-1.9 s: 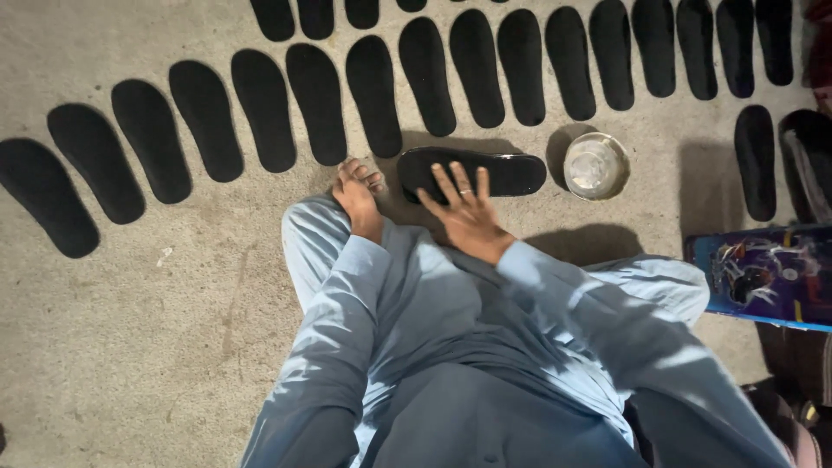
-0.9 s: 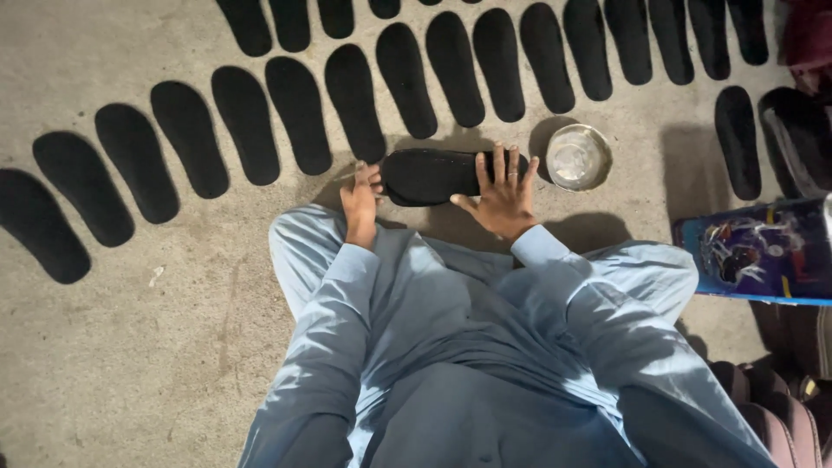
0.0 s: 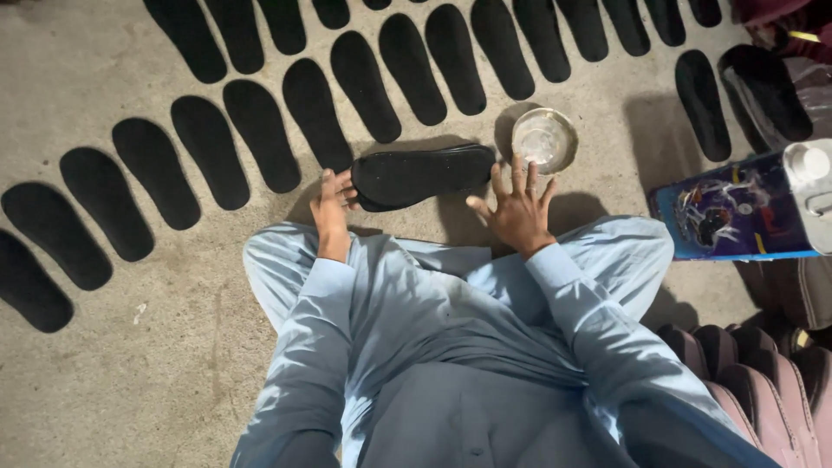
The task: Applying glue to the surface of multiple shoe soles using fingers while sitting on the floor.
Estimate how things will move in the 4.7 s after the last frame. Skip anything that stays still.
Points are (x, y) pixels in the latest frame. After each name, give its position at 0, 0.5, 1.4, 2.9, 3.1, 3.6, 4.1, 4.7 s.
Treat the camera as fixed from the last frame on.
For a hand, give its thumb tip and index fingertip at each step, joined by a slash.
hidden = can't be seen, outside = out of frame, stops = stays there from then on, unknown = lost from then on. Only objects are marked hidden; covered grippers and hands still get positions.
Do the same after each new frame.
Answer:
black shoe sole: (424, 174) (424, 174) (424, 174) (717, 79) (663, 98) (654, 105) (660, 113) (660, 113)
left hand: (329, 172)/(350, 173) (329, 172)/(351, 174) (339, 166)/(357, 166) (745, 64)/(719, 53) (669, 75)/(645, 67) (661, 70)/(637, 61) (662, 54)/(640, 46) (383, 120)/(367, 107)
right hand: (468, 204)/(494, 169) (464, 217)/(489, 172) (529, 174)/(573, 139) (599, 138)/(629, 127) (609, 131)/(627, 124) (613, 130)/(620, 125) (600, 131)/(611, 126) (581, 147)/(614, 133)

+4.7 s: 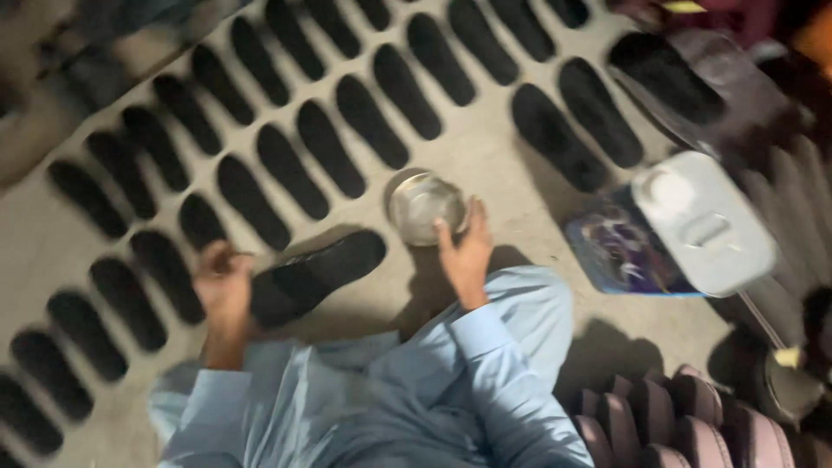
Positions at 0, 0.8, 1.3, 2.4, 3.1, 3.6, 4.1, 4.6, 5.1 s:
black shoe sole: (316, 276) (311, 272) (304, 278) stops
left hand: (237, 254)/(222, 244) (275, 283)/(249, 278) (246, 294)/(237, 291) (234, 300)/(249, 295) (231, 304)/(245, 295) (235, 303)/(250, 297) (238, 301)/(251, 294) (237, 301)/(250, 294) (229, 301)/(249, 295)
right hand: (439, 222)/(472, 197) (343, 257)/(359, 210) (398, 262)/(428, 212) (374, 294)/(360, 262) (364, 292)/(346, 264) (377, 285)/(355, 249) (374, 269)/(338, 241) (327, 290)/(306, 260) (292, 305)/(270, 272)

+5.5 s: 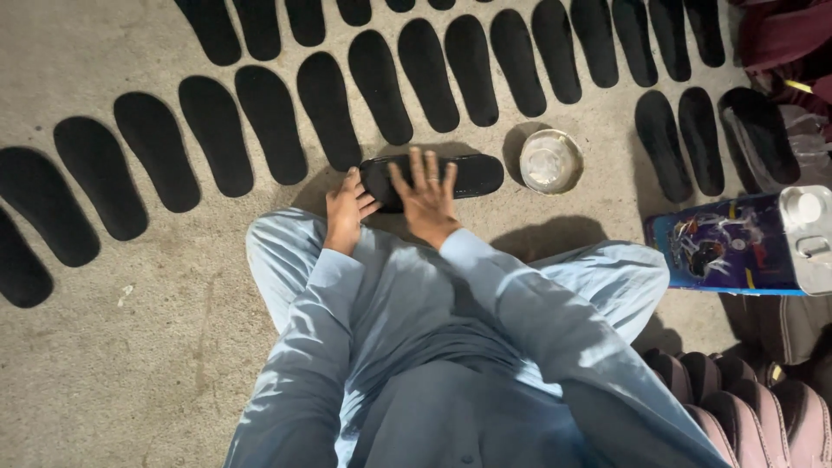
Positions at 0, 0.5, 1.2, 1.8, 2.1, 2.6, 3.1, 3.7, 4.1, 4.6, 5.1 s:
left hand: (356, 168)/(361, 176) (362, 168)/(365, 172) (367, 172)/(368, 174) (357, 178)/(357, 176) (360, 180)/(361, 182) (340, 178)/(349, 180) (328, 188)/(332, 183) (331, 179)/(354, 178) (339, 176)/(357, 178) (347, 177)/(358, 178) (348, 176)/(361, 179)
right hand: (415, 214)/(393, 163) (502, 207)/(514, 150) (535, 195)/(553, 174) (455, 222)/(451, 164) (450, 204)/(442, 168) (410, 195)/(392, 157) (396, 218)/(363, 197) (397, 207)/(369, 182) (471, 229)/(469, 189) (543, 201)/(559, 181) (512, 223)/(520, 175)

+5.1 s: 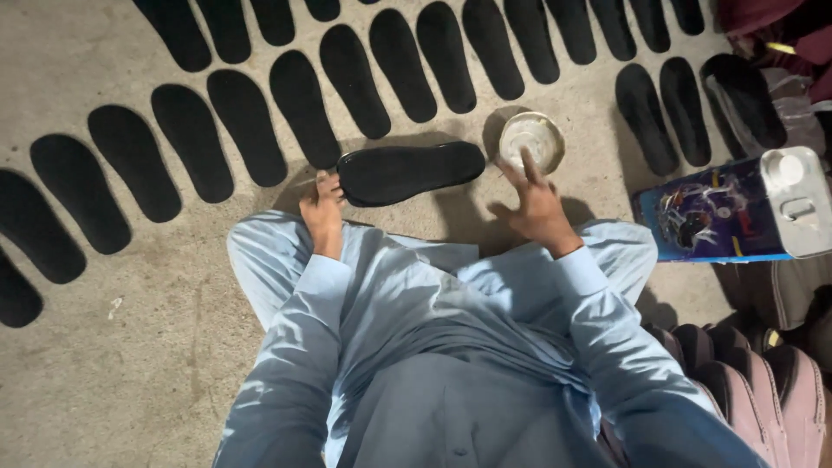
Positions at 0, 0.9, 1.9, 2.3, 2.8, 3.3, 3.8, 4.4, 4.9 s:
right hand: (491, 208)/(495, 159) (485, 195)/(474, 152) (470, 192)/(462, 149) (406, 237)/(378, 198) (415, 212)/(402, 175) (406, 226)/(391, 183) (382, 239)/(361, 202) (412, 250)/(400, 245) (495, 229)/(496, 238)

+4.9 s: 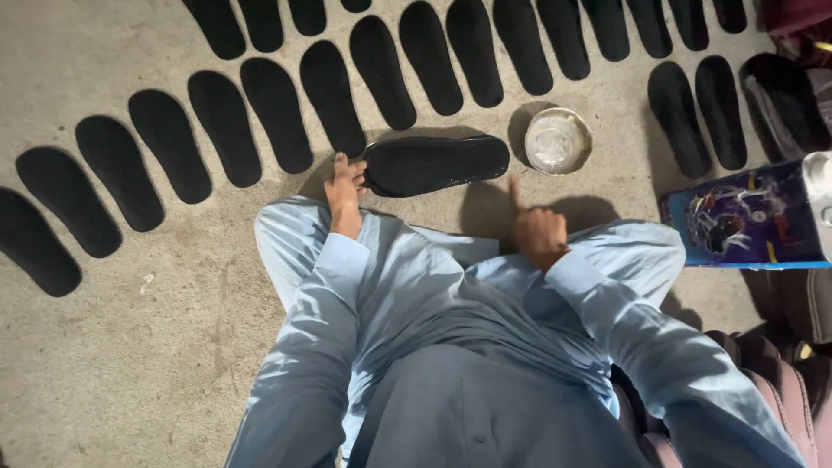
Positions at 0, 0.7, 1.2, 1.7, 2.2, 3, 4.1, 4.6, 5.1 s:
black shoe sole: (435, 164) (435, 164) (435, 164) (435, 164) (438, 161) (559, 87) (642, 121) stops
left hand: (342, 156)/(364, 163) (340, 151)/(368, 156) (343, 152)/(370, 156) (359, 151)/(369, 153) (363, 150)/(367, 152) (536, 65)/(536, 54) (639, 71)/(630, 67) (650, 35)/(651, 31) (640, 40)/(667, 12)
right hand: (519, 222)/(520, 232) (426, 187)/(432, 142) (446, 157)/(458, 127) (481, 172)/(495, 135) (471, 227)/(488, 181) (737, 168)/(798, 159) (756, 171)/(825, 180) (760, 154)/(801, 149) (670, 138)/(711, 123)

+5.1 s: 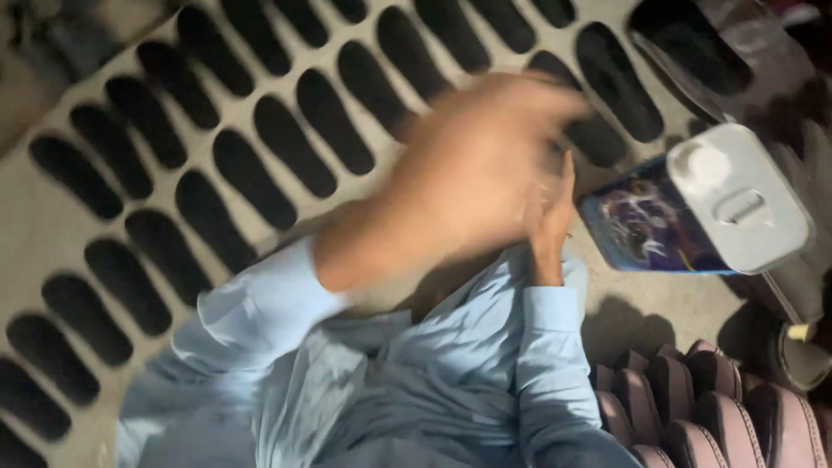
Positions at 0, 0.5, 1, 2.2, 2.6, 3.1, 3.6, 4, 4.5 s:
black shoe sole: (327, 256) (327, 256) (327, 256) (325, 263) (308, 279) stops
left hand: (409, 148)/(420, 114) (384, 293)/(391, 279) (366, 360)/(366, 357) (258, 279)/(258, 274) (246, 300)/(249, 287) (243, 301)/(247, 289) (246, 299)/(250, 287) stops
right hand: (534, 184)/(572, 154) (502, 205)/(537, 162) (423, 243)/(443, 195) (416, 262)/(399, 235) (382, 292)/(331, 261) (383, 285)/(364, 250) (390, 269)/(370, 235) (358, 271)/(330, 245) (314, 294)/(287, 262)

